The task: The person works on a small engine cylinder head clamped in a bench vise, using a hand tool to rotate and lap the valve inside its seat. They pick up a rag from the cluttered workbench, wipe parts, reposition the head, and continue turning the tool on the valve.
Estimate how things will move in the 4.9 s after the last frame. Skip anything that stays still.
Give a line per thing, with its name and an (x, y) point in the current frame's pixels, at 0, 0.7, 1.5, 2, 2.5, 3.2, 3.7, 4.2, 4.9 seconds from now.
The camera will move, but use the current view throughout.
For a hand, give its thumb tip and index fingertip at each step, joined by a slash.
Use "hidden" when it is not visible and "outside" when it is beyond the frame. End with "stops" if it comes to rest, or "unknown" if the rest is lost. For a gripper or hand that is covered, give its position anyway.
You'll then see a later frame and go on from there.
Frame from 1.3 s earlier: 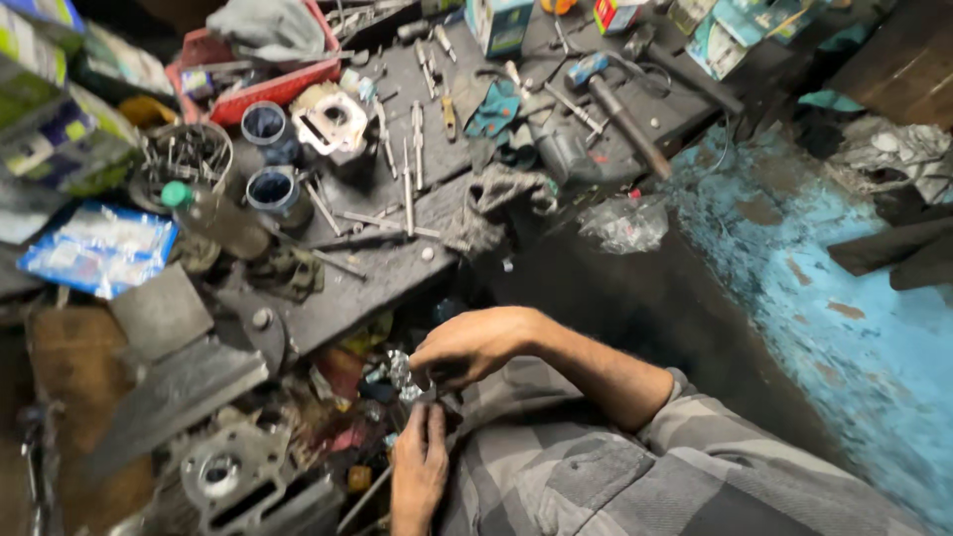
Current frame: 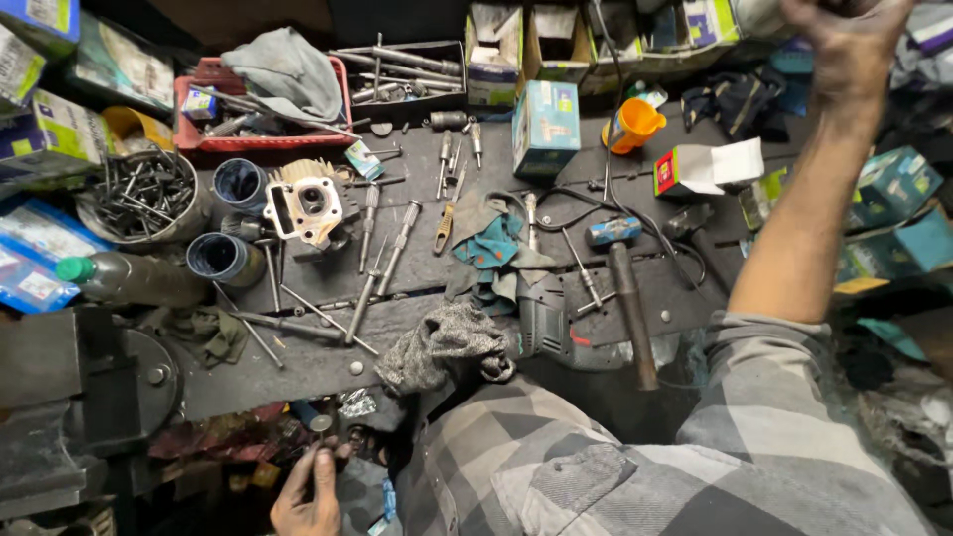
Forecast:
small oil bottle with nozzle: (762, 15) (165, 316) (61, 497) (266, 225) (409, 138) (404, 147) stops
small metal engine valve: (331, 442) outside outside outside outside outside outside outside outside
dirty grey rag: (444, 347) (444, 347) (444, 347) (444, 347) (444, 347) (444, 347) (446, 341) (426, 328) outside
left hand: (326, 454)/(327, 440) outside/(289, 535) outside outside outside outside outside outside outside
right hand: (769, 37)/outside (211, 346)/(81, 247) (81, 520)/outside (257, 247)/(257, 133) (388, 148)/(420, 82) (383, 378)/(349, 349) (480, 318)/(453, 308) (447, 315)/(449, 300) outside

